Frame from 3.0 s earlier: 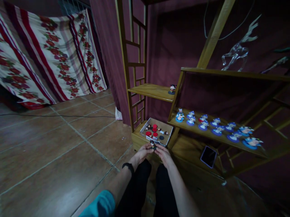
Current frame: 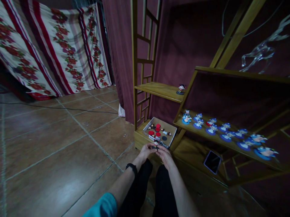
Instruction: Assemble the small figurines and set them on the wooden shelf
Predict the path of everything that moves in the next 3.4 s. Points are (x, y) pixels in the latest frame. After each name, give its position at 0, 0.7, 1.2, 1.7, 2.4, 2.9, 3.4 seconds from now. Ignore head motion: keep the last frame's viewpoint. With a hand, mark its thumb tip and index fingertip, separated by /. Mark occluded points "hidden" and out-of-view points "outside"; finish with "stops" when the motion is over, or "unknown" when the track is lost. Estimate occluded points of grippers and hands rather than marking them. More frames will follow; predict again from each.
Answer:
black-haired figurine on a dark base: (156, 145) (156, 146) (156, 146) (155, 146) (158, 110) (169, 100) (178, 90)
left hand: (157, 151)/(155, 146) (158, 152)/(154, 145) (158, 153)/(158, 146) (158, 153)/(158, 148) (162, 117)/(161, 114) unknown
right hand: (158, 150)/(158, 146) (158, 150)/(158, 146) (158, 150)/(158, 145) (159, 151)/(158, 146) (168, 149)/(166, 145) (169, 148)/(168, 145) (171, 148)/(169, 145)

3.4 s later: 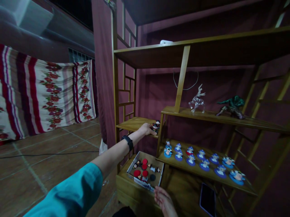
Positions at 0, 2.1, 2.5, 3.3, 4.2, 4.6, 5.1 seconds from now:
right hand: (159, 193)/(157, 189) (159, 194)/(158, 190) (160, 193)/(159, 190) (161, 194)/(159, 189) (148, 200)/(147, 198) (148, 179)/(148, 179) (141, 167)/(140, 167)

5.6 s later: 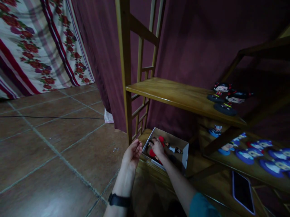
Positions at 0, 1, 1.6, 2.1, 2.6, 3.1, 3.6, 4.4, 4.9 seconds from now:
dark gray round base: (172, 159) (172, 159) (172, 159) (172, 158) (171, 151) (174, 149) (168, 149) (152, 145) (150, 144)
left hand: (138, 144)/(138, 140) (137, 142)/(137, 139) (136, 142)/(136, 138) (139, 142)/(139, 139) (151, 147)/(151, 143) (155, 149)/(154, 145) (156, 149)/(155, 146) (151, 146)/(149, 145) (148, 146)/(147, 144)
right hand: (151, 144)/(151, 141) (175, 153)/(172, 153) (175, 157)/(172, 154) (173, 163)/(170, 155) (174, 150)/(172, 150) (177, 148)/(175, 149) (167, 151)/(167, 149) (165, 151)/(163, 149) (163, 164)/(161, 159)

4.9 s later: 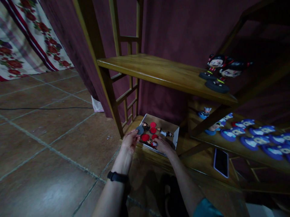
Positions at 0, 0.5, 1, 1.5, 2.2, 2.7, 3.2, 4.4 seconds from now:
dark gray round base: (140, 130) (139, 130) (136, 129) (134, 129) (134, 128) (135, 129) (139, 128) (136, 128)
left hand: (138, 132)/(137, 131) (137, 132)/(136, 131) (134, 131)/(133, 130) (132, 130)/(130, 130) (132, 130)/(131, 130) (132, 130)/(131, 130) (137, 131)/(136, 128) (135, 131)/(134, 126)
right hand: (154, 148)/(153, 143) (159, 144)/(159, 140) (147, 141)/(144, 134) (147, 137)/(148, 133) (149, 144)/(148, 141) (155, 136)/(151, 134) (159, 134)/(156, 131) (166, 132)/(163, 129)

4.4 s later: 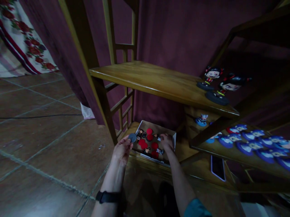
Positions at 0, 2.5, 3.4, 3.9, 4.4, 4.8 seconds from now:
dark gray round base: (132, 138) (134, 139) (157, 185) (155, 203) (154, 204) (156, 200)
black-haired figurine in pale trousers: (160, 139) (158, 140) (176, 196) (168, 211) (167, 209) (167, 208)
left hand: (131, 141)/(130, 136) (135, 142)/(132, 137) (157, 192)/(157, 180) (159, 214)/(157, 197) (159, 212)/(155, 198) (159, 209)/(156, 196)
right hand: (163, 139)/(160, 136) (158, 138)/(159, 137) (170, 189)/(168, 179) (162, 206)/(161, 189) (161, 203)/(160, 188) (162, 201)/(160, 188)

